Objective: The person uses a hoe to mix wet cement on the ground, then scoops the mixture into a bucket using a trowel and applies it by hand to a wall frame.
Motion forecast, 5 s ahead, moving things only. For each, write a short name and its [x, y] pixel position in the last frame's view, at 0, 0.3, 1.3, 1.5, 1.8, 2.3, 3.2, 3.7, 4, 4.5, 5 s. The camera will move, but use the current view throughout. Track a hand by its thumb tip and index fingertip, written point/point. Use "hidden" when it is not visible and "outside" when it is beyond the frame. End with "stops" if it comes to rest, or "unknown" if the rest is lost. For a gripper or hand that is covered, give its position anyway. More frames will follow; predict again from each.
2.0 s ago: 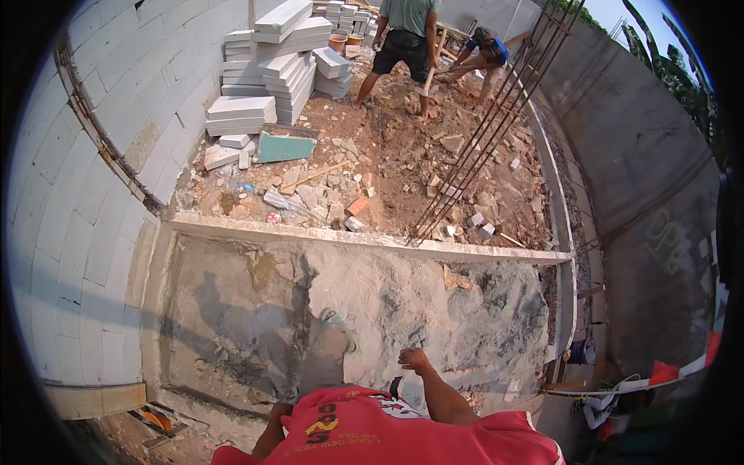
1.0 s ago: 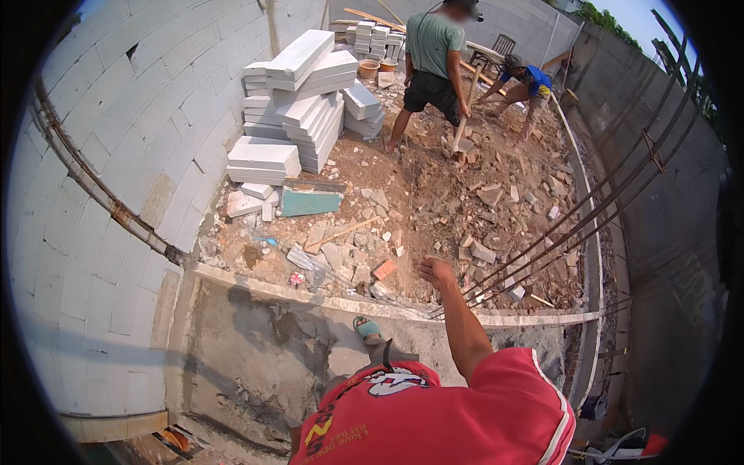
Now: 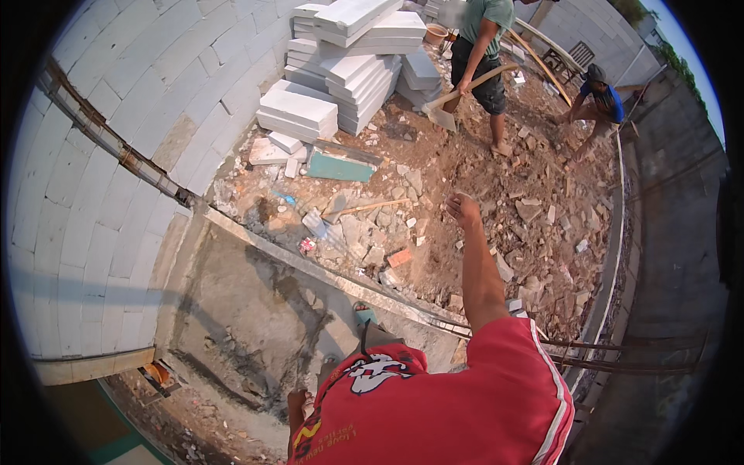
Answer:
wooden-handled hoe: [459, 93] [459, 93] [459, 93] [459, 93] [459, 93] [459, 93] [459, 93] [456, 132] [440, 138] [349, 254] [298, 369]
left hand: [304, 389]/[307, 389] [298, 389]/[301, 389] [296, 367]/[297, 369] [296, 369]/[297, 369] [296, 369]/[299, 369] [303, 357]/[304, 358] [304, 369]/[306, 372] [306, 398]/[308, 398] [331, 431]/[334, 431] [334, 440]/[336, 437] outside
right hand: [458, 192]/[453, 193] [467, 169]/[463, 169] [489, 178]/[484, 174] [484, 179]/[479, 175] [478, 198]/[474, 196] [438, 259]/[434, 258] [481, 220]/[482, 216] [442, 145]/[432, 140] [421, 161]/[413, 155] [317, 278]/[316, 266] [263, 370]/[269, 366]

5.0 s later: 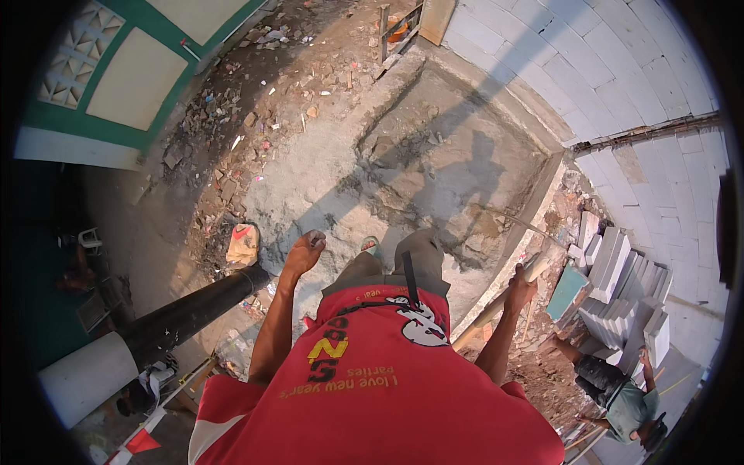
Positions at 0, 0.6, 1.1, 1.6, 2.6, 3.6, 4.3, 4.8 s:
wooden-handled hoe: [508, 296] [442, 155] [442, 46] [428, 101] [394, 132] [388, 117] [410, 131] [387, 131]
left hand: [323, 242]/[322, 237] [283, 118]/[283, 119] [376, 136]/[382, 138] [371, 117]/[374, 115] [331, 104]/[334, 102] [345, 113]/[346, 111] [345, 111]/[352, 110] [330, 99]/[334, 98]
right hand: [519, 265]/[520, 273] [452, 198]/[453, 203] [492, 139]/[490, 144] [419, 126]/[417, 129] [375, 118]/[373, 122] [378, 122]/[375, 124] [394, 123]/[391, 127] [371, 118]/[370, 121]

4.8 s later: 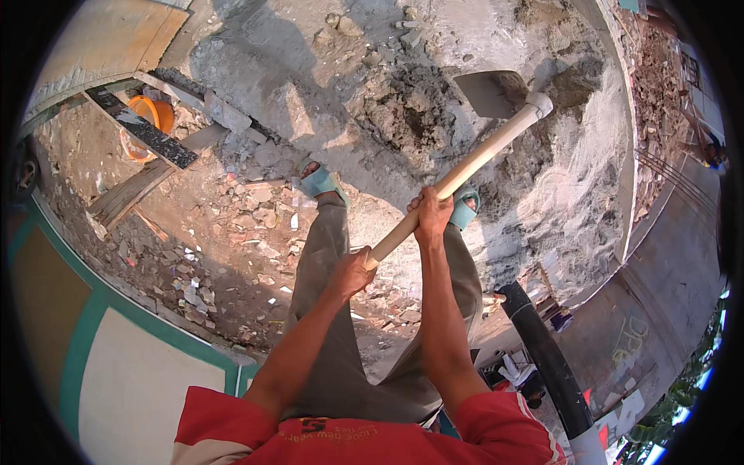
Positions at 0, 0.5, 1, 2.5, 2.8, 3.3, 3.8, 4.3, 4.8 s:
wooden-handled hoe: [471, 165] [423, 180] [461, 180] [475, 133] [470, 155] stops
orange plastic bucket: [145, 124] [145, 124] [145, 124] [147, 192] [182, 246] [307, 241] [393, 197] [402, 191] [391, 187]
wooden-handled trowel: hidden hidden hidden [168, 186] [198, 244] [317, 248] [386, 215] hidden hidden
left hand: [377, 268]/[369, 256] [352, 274]/[345, 258] [363, 317]/[361, 296] [134, 207]/[137, 211] [168, 266]/[172, 266] [296, 277]/[296, 277] [408, 233]/[398, 222] [425, 221]/[422, 213] [406, 230]/[406, 220]
right hand: [426, 187]/[430, 189] [392, 193]/[396, 195] [444, 224]/[446, 225] [514, 175]/[542, 165] [386, 235]/[395, 220] [479, 197]/[526, 195] [389, 233]/[384, 229] [403, 216]/[391, 212] [385, 223]/[380, 215]

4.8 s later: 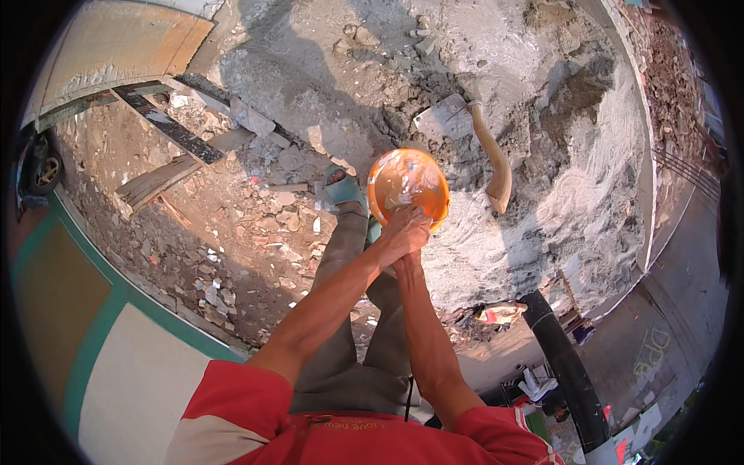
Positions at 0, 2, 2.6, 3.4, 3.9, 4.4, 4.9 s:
wooden-handled hoe: [489, 148] [449, 138] [458, 147] [441, 165] [464, 155] [453, 145] [442, 124]
orange plastic bucket: [408, 191] [261, 193] stops
left hand: [423, 231]/[422, 222] [447, 237]/[429, 223] [461, 254]/[453, 249] [397, 270]/[388, 255] [466, 259]/[459, 252] [459, 251]/[448, 245] [464, 232]/[456, 230]
right hand: [403, 225]/[398, 218] [434, 152]/[437, 161] [430, 159]/[434, 162] [420, 174]/[426, 176] [446, 163]/[449, 165] [438, 157]/[440, 159] [421, 135]/[426, 139]

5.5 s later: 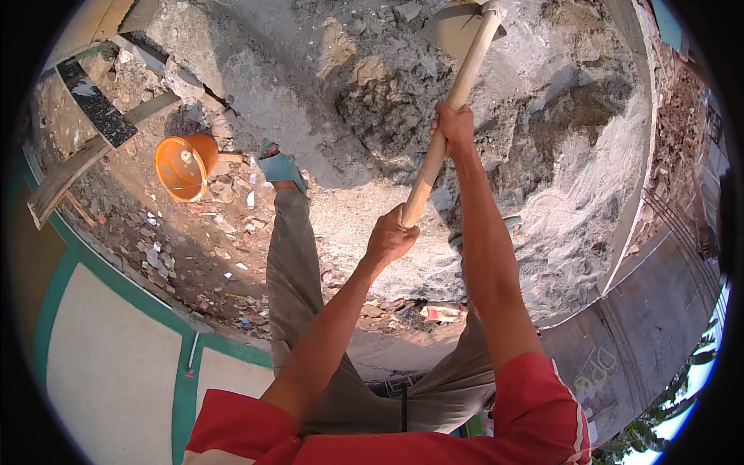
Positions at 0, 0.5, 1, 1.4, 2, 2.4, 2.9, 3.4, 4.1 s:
wooden-handled hoe: [457, 99] [390, 186] [408, 125] [408, 151] [388, 131] [457, 126] [388, 137] [374, 192] [393, 113]
left hand: [415, 237]/[409, 223] [307, 309]/[305, 290] [406, 258]/[399, 249] [377, 278]/[371, 263] [343, 252]/[337, 239] [373, 234]/[366, 217] [348, 261]/[340, 247] [273, 295]/[269, 284] [353, 226]/[346, 213]
right hand: [434, 114]/[438, 119] [359, 202]/[367, 205] [403, 130]/[409, 133] [391, 161]/[398, 161] [371, 136]/[376, 140] [436, 126]/[438, 130] [370, 142]/[373, 147] [325, 209]/[331, 211] [382, 116]/[385, 119]

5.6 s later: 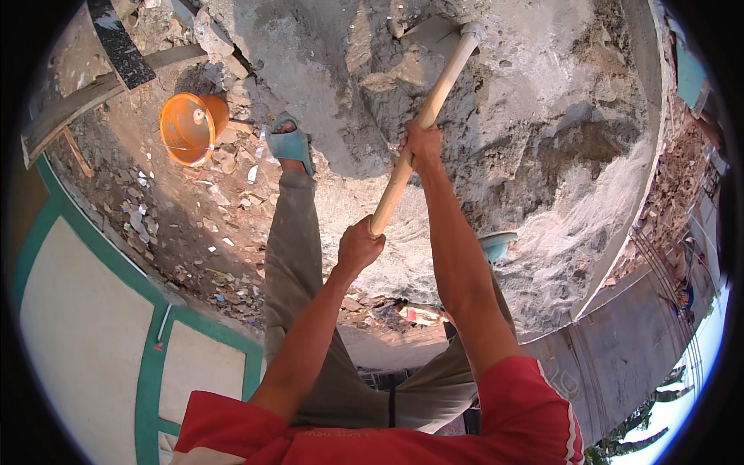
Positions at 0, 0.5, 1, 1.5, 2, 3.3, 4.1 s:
wooden-handled hoe: [429, 113] [440, 129] [441, 71] [465, 46] stops
orange plastic bucket: [192, 128] [192, 128] [181, 130] [176, 136] [205, 129] [221, 102] [229, 69]
wooden-handled trowel: [198, 117] [198, 117] [194, 121] [186, 136] [204, 144] [168, 159] [221, 96]
left hand: [382, 236]/[377, 227] [288, 178]/[282, 172] [167, 138]/[174, 140] [171, 155]/[178, 171] [201, 129]/[209, 133] [181, 134]/[185, 139] [187, 104]/[194, 111]
right hand: [408, 122]/[412, 125] [461, 121]/[461, 125] [529, 116]/[522, 103] [505, 123]/[493, 120] [229, 157]/[240, 153] [191, 165]/[210, 145] [246, 148]/[277, 116]

